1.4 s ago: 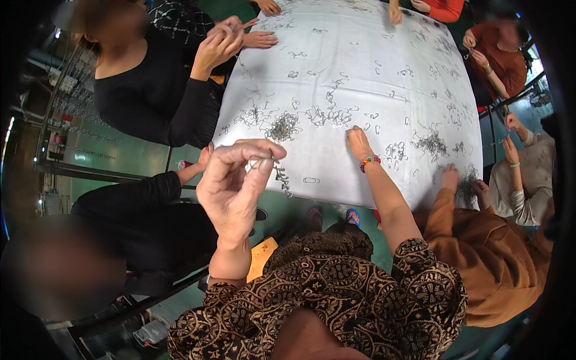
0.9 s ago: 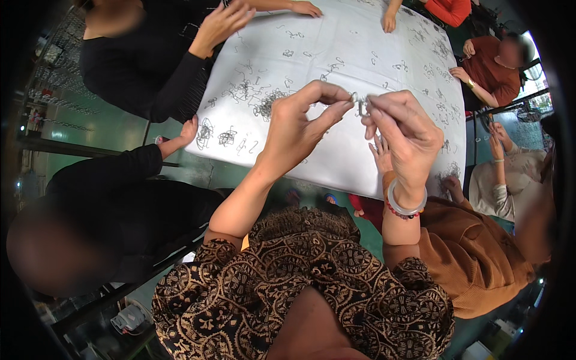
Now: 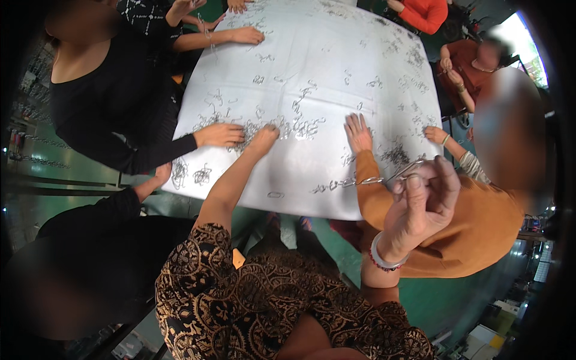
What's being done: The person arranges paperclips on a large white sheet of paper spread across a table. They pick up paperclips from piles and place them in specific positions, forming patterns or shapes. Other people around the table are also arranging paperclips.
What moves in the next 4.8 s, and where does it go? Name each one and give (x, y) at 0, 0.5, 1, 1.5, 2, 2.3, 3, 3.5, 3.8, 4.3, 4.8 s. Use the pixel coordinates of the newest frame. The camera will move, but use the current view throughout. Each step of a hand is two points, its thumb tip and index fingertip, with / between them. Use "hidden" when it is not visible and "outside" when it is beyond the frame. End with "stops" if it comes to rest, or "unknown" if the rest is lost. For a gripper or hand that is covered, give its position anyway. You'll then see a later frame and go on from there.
chain of linked metal clips: (369, 180) (376, 198) (361, 211) (328, 258) (259, 265) (253, 274) (295, 251) (288, 262) (294, 252) (297, 253) (306, 250)
left hand: (274, 136)/(276, 134) (274, 138)/(276, 134) (337, 179)/(336, 168) (325, 227)/(326, 218) (234, 303)/(228, 310) (232, 309)/(229, 311) (289, 254)/(287, 248) (233, 155)/(232, 161) (239, 153)/(237, 152) (261, 169)/(262, 165) (299, 251)/(299, 248)
right hand: (411, 179)/(440, 153) (412, 184)/(433, 156) (379, 196)/(396, 165) (350, 168)/(351, 146) (308, 137)/(306, 134) (307, 141)/(306, 140) (299, 253)/(301, 251) (300, 263)/(304, 260) (300, 254)/(304, 252) (304, 255)/(307, 253) (307, 251)/(308, 248)

